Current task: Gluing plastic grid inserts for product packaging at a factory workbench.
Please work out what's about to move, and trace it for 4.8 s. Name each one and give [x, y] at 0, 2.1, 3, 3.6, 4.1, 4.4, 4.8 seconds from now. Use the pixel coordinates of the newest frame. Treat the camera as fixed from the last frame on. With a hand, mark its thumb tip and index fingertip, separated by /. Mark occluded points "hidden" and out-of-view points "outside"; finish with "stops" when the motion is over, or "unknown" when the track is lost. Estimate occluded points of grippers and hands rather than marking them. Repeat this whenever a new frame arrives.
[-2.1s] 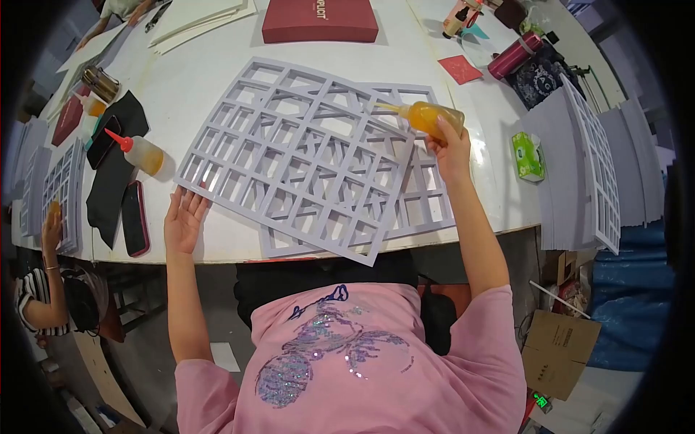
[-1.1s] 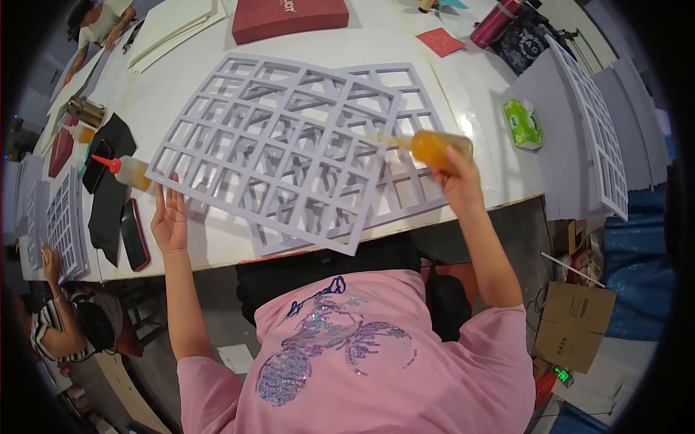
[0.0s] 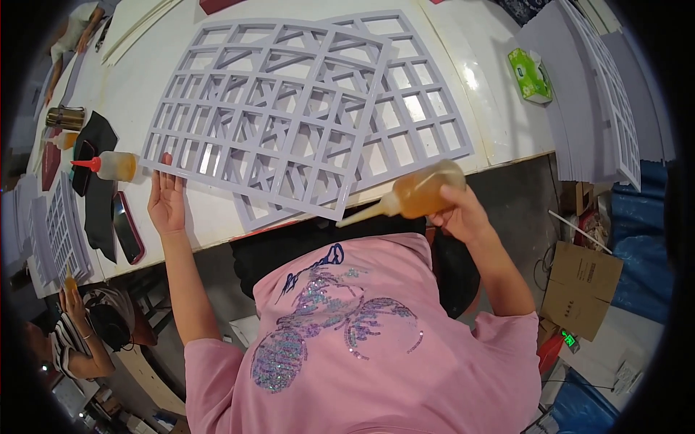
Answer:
glue bottle with amber glue and long clear nozzle: [424, 191] [262, 146] [163, 154] [158, 158] [157, 156] [157, 160] [150, 163]
single pale lavender grid insert: [266, 109] outside stops
left hand: [154, 179]/[159, 160] [288, 166]/[268, 126] [184, 151]/[162, 152] [174, 158]/[151, 163] [174, 158]/[150, 162] [173, 160]/[145, 165] [168, 174]/[134, 187]
right hand: [443, 188]/[429, 177] [518, 100]/[563, 77] [597, 136]/[620, 102] [601, 144]/[622, 111] [618, 149]/[617, 113] [621, 145]/[635, 114] unknown

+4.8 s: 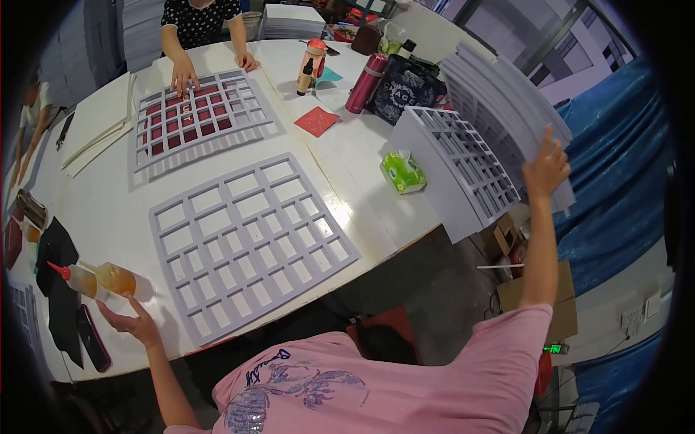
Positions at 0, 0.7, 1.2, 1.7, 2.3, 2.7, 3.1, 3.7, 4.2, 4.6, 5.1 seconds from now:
glue bottle with amber glue and long clear nozzle: [115, 280] [115, 280] [115, 280] [115, 280] [115, 280] [115, 280] [115, 280] [110, 279] [151, 270] [328, 228] [344, 157]
stack of pale lavender grid inserts: [508, 119] [233, 199] [256, 200] [241, 192] [237, 237] [237, 225] [220, 234] stops
single pale lavender grid insert: hidden hidden hidden hidden hidden hidden hidden hidden hidden [226, 225] [263, 251]
left hand: [127, 295]/[102, 300] [183, 296]/[167, 260] [165, 297]/[159, 265] [168, 290]/[164, 274] [156, 310]/[165, 296] [155, 289]/[178, 279] [156, 307]/[151, 299] [124, 273]/[98, 282] [165, 272]/[144, 243] [163, 273]/[140, 257] [256, 332]/[259, 321]
right hand: [536, 163]/[549, 127] [420, 183]/[372, 78] [410, 170]/[404, 145] [372, 164]/[348, 166] [347, 180]/[331, 202] [339, 183]/[341, 186] [446, 431]/outside outside [216, 285]/[203, 257] [354, 227]/[330, 220] [360, 157]/[350, 155]

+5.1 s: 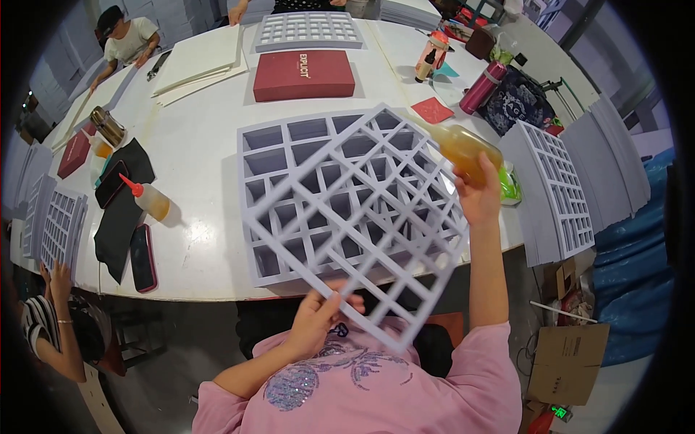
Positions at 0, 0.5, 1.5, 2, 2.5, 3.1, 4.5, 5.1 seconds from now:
glue bottle with amber glue and long clear nozzle: [468, 152] [413, 150] [414, 143] [363, 212] [426, 172] [475, 157] [490, 189] [474, 210]
single pale lavender grid insert: [364, 220] [378, 227] [378, 225] [379, 229] [366, 218] [369, 217] [345, 205] [347, 207]
left hand: [337, 296]/[342, 286] [353, 312]/[361, 315] [354, 322]/[361, 311] [362, 329]/[366, 316] [339, 302]/[350, 297] [353, 315]/[360, 304] [309, 302]/[317, 291] [326, 320]/[333, 303]
right hand: [482, 156]/[472, 151] [423, 144]/[421, 146] [419, 144]/[429, 138] [369, 220]/[383, 195] [441, 173]/[431, 169] [481, 155]/[486, 158] [499, 190]/[500, 189] [482, 212]/[485, 208]

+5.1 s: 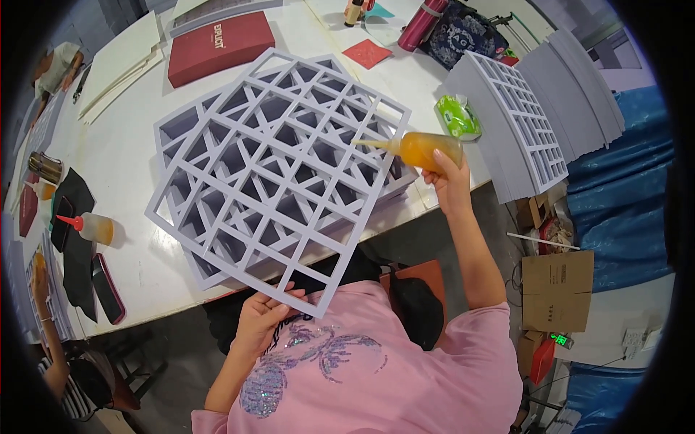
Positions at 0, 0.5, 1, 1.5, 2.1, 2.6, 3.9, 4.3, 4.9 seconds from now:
glue bottle with amber glue and long clear nozzle: [428, 151] [376, 267] [466, 150] [449, 192] [384, 297] [269, 144] [218, 266] [251, 88] [228, 188]
single pale lavender grid insert: [282, 176] [278, 181] [276, 179] [279, 180] [272, 190] [246, 203] [223, 213] [228, 209] [217, 218]
left hand: [287, 306]/[291, 285] [296, 311]/[301, 290] [263, 308]/[267, 288] [260, 305]/[265, 286] [260, 299]/[273, 285] [167, 293]/[181, 284] [165, 304]/[165, 286] [179, 301]/[169, 279] [180, 301]/[175, 280]
right hand: [437, 152]/[440, 147] [386, 277]/[393, 238] [477, 151]/[475, 149] [459, 193]/[458, 184] [398, 305]/[398, 265] [281, 143]/[281, 126] [218, 257]/[217, 234] [249, 83]/[267, 77] [229, 188]/[241, 163]

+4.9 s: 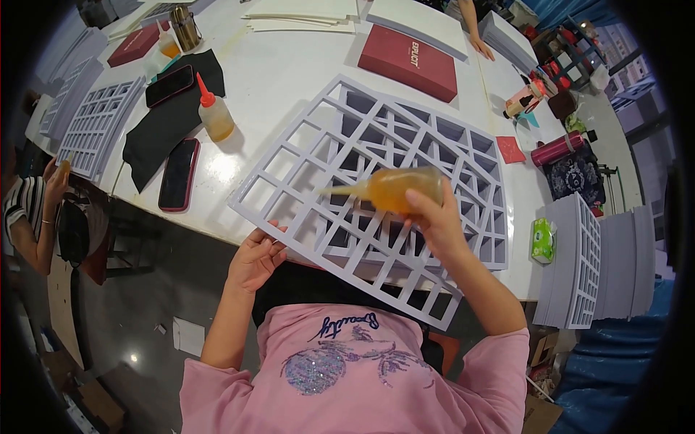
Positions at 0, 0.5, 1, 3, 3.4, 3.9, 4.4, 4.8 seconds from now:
glue bottle with amber glue and long clear nozzle: [403, 190] [449, 176] [479, 149] [448, 289] [529, 231] [513, 256] [471, 314] [512, 244]
single pale lavender grid insert: [356, 201] [356, 187] [360, 182] [358, 179] [356, 176] [352, 177] [352, 176] [346, 175]
left hand: [267, 242]/[272, 221] [256, 200]/[261, 185] [262, 196]/[274, 184] [267, 203]/[274, 186] [263, 203]/[269, 186] [260, 201]/[267, 185] [257, 199]/[267, 182] [255, 196]/[265, 179]
right hand: [412, 192]/[420, 178] [461, 180]/[461, 169] [485, 150]/[490, 151] [465, 294]/[462, 271] [537, 235]/[537, 233] [523, 260]/[521, 255] [483, 320]/[482, 302] [527, 259]/[512, 238]

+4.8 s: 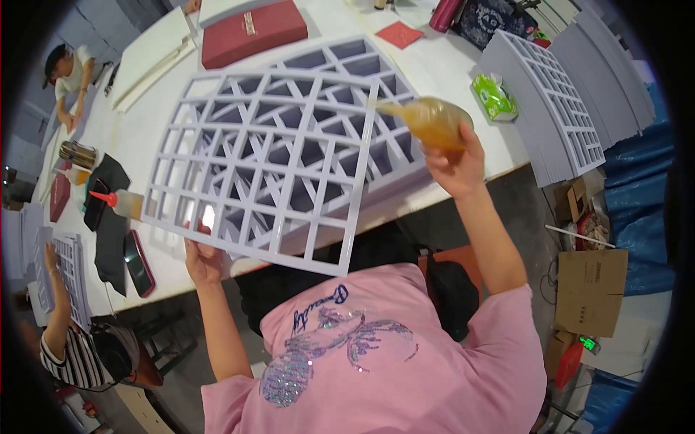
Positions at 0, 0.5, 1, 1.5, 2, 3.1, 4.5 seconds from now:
glue bottle with amber glue and long clear nozzle: [437, 122] [439, 111] [447, 112] [444, 109] [364, 35] [363, 43] [343, 50]
single pale lavender grid insert: [263, 165] [251, 163] [236, 30] [251, 37] stops
left hand: [188, 242]/[188, 223] [186, 242]/[187, 225] [182, 92]/[178, 78] [275, 102]/[270, 89] [271, 93]/[272, 88] [277, 101]/[277, 93] [283, 110]/[278, 96]
right hand: [465, 127]/[433, 116] [464, 120]/[434, 101] [470, 123]/[437, 102] [467, 120]/[437, 101] [391, 33]/[359, 33] [384, 41]/[351, 47] [362, 49]/[337, 60]

